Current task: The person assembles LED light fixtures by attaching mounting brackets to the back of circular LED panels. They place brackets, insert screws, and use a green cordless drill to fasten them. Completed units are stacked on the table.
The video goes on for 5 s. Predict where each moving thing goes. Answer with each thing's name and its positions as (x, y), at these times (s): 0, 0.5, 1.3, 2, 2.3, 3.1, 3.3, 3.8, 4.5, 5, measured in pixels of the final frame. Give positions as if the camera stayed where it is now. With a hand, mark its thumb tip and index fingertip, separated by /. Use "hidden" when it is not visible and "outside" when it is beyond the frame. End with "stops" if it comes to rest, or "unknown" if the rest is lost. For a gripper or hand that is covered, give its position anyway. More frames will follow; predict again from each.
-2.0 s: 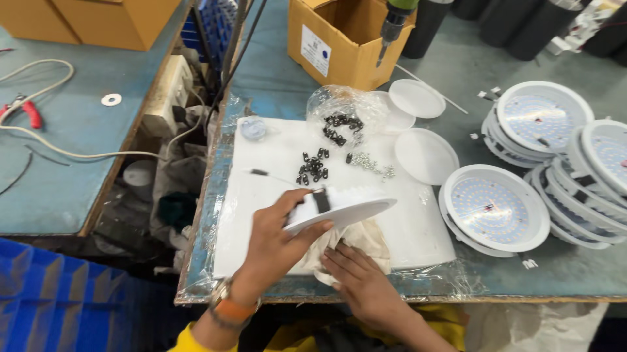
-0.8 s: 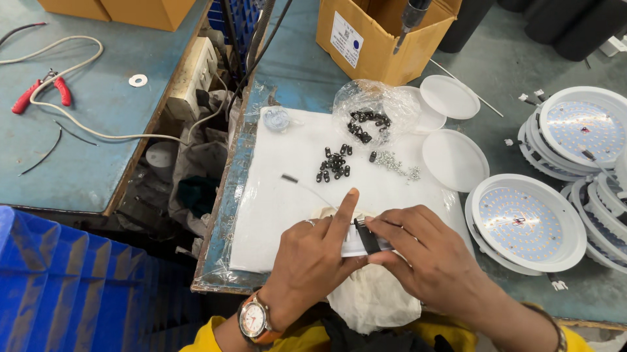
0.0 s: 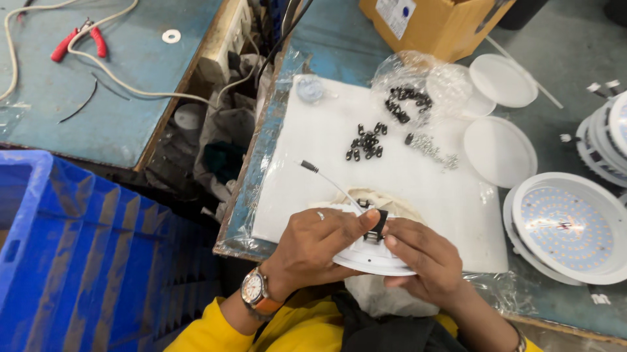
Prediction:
white round LED fixture: (372, 248) (367, 250) (386, 243) (399, 238) (400, 235) (401, 223) (399, 225) (404, 231) (402, 226) (402, 225)
green electric screwdriver: outside outside outside outside outside outside outside (591, 252) (535, 248) (572, 197)
left hand: (380, 264)/(381, 203) (373, 269)/(378, 216) (383, 270)/(391, 217) (405, 263)/(421, 205) (408, 259)/(423, 203) (407, 244)/(415, 182) (407, 245)/(416, 188) (418, 253)/(433, 190) (427, 254)/(440, 189) (426, 255)/(443, 195)
right hand: (384, 283)/(385, 231) (377, 276)/(386, 237) (444, 179)/(441, 175) (426, 254)/(416, 248) (426, 251)/(414, 243) outside outside outside outside outside

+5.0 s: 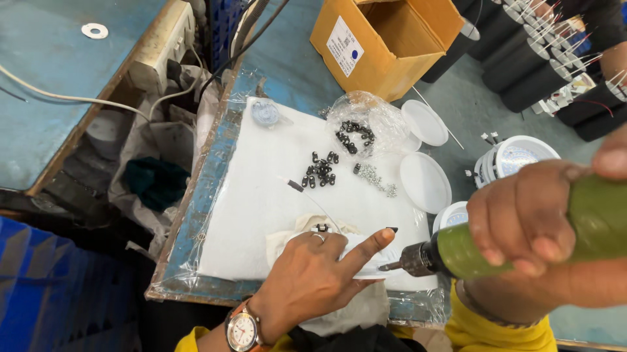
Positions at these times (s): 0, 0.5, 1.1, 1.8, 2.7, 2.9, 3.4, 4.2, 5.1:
white round LED fixture: (355, 254) (351, 256) (352, 254) (350, 245) (349, 272) (348, 278) (348, 281) (360, 278) (360, 277)
green electric screwdriver: (509, 240) (505, 285) (508, 274) (557, 200) hidden hidden (485, 58) stops
left hand: (375, 282)/(392, 227) (379, 288)/(389, 226) (383, 287)/(395, 229) (372, 267)/(376, 219) (352, 295)/(344, 245) (353, 310)/(351, 240) (345, 310)/(351, 244) (361, 300)/(374, 235) (370, 299)/(379, 232)
right hand: (568, 276)/(590, 281) (617, 318)/(613, 328) outside outside/(611, 178) (362, 309)/(369, 255) (365, 309)/(371, 269) (396, 185)/(393, 187) (403, 190)/(400, 193) (384, 287)/(376, 276)

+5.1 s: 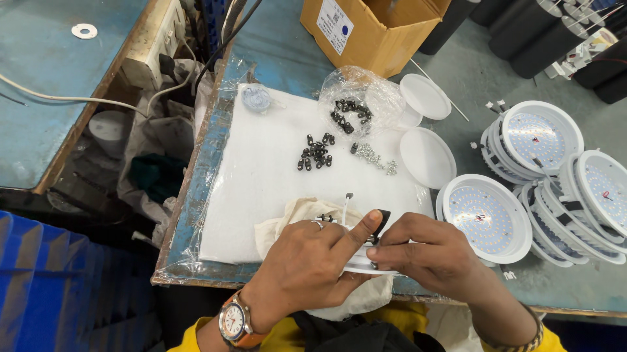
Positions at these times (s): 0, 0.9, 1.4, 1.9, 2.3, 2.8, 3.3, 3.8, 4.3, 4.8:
white round LED fixture: (359, 254) (354, 256) (357, 253) (358, 244) (358, 246) (363, 253) (362, 252) (366, 245) (330, 280) (323, 241)
green electric screwdriver: (469, 9) (469, 9) outside outside (508, 1) (544, 268) (546, 261) (518, 269) (528, 155) (538, 77)
left hand: (370, 276)/(375, 208) (365, 277)/(372, 212) (360, 273)/(371, 210) (368, 265)/(371, 203) (374, 265)/(376, 203) (376, 274)/(382, 210) (376, 274)/(386, 208) (386, 268)/(394, 205) (321, 300)/(343, 275) (271, 255)/(305, 238)
right hand: (384, 263)/(374, 252) (381, 265)/(372, 260) (403, 227)/(403, 219) outside outside outside outside/(616, 217) (620, 323)/(615, 262) (599, 159)/(524, 139) (434, 188)/(458, 149)

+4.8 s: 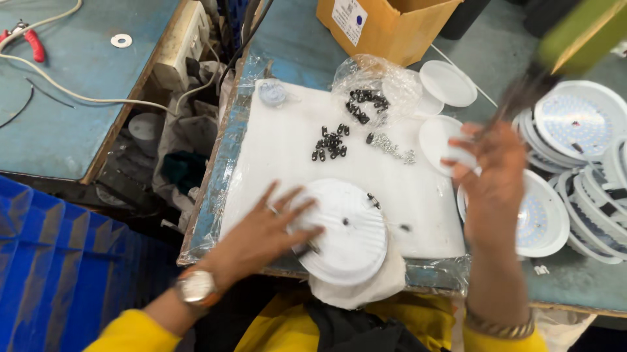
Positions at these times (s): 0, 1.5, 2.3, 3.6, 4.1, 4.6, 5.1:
white round LED fixture: (340, 231) (355, 223) (358, 223) (352, 222) (349, 220) (352, 223) (354, 222)
green electric screwdriver: (568, 49) hidden outside hidden hidden hidden hidden
left hand: (289, 244)/(322, 228) (344, 263)/(345, 225) (347, 263)/(346, 221) (351, 282)/(359, 242) (348, 281)/(354, 242) (356, 231)/(358, 227) (355, 231)/(353, 231)
right hand: (453, 175)/(479, 134) (368, 224)/(369, 216) (372, 224)/(369, 216) (375, 214)/(372, 206) (369, 232)/(361, 224) (372, 231)/(364, 225) outside

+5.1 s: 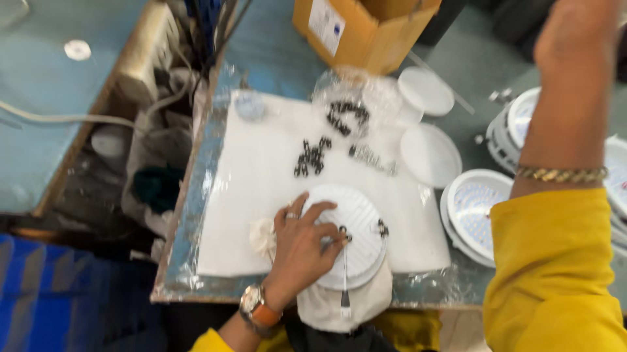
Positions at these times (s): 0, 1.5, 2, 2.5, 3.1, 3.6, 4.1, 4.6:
green electric screwdriver: hidden (479, 203) (472, 215) (473, 219) (473, 222) (477, 211) (463, 217) (464, 195)
left hand: (340, 245)/(339, 244) (347, 249)/(346, 247) (349, 253)/(349, 252) (351, 253)/(350, 253) (358, 264)/(345, 248) (358, 261)/(345, 243) (361, 267)/(348, 244) (356, 273)/(343, 243)
right hand: outside (553, 249)/(451, 182) (610, 280)/(490, 196) (614, 284)/(490, 195) (608, 283)/(476, 206) (600, 258)/(482, 187) (603, 241)/(467, 191) (531, 220)/(415, 194)

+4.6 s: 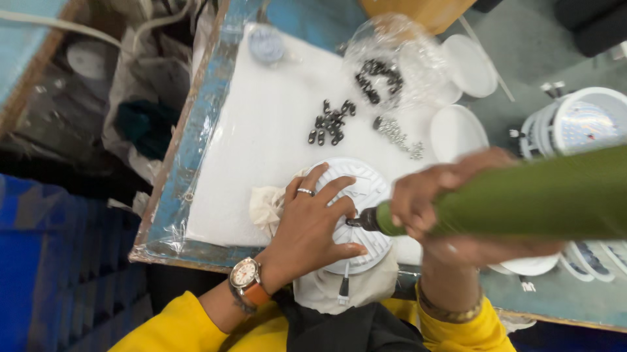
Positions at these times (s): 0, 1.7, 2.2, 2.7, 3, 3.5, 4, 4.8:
white round LED fixture: (348, 216) outside hidden hidden hidden hidden hidden hidden
green electric screwdriver: (509, 200) hidden hidden hidden hidden hidden outside outside
white round LED fixture: (524, 262) (524, 262) (524, 262) (499, 208) (532, 211) (322, 197) (280, 192) (291, 184)
white diffuser disc: (458, 134) (458, 134) (458, 134) (458, 134) (458, 134) (439, 125) (479, 176) (398, 325)
left hand: (355, 253)/(346, 220) outside unknown

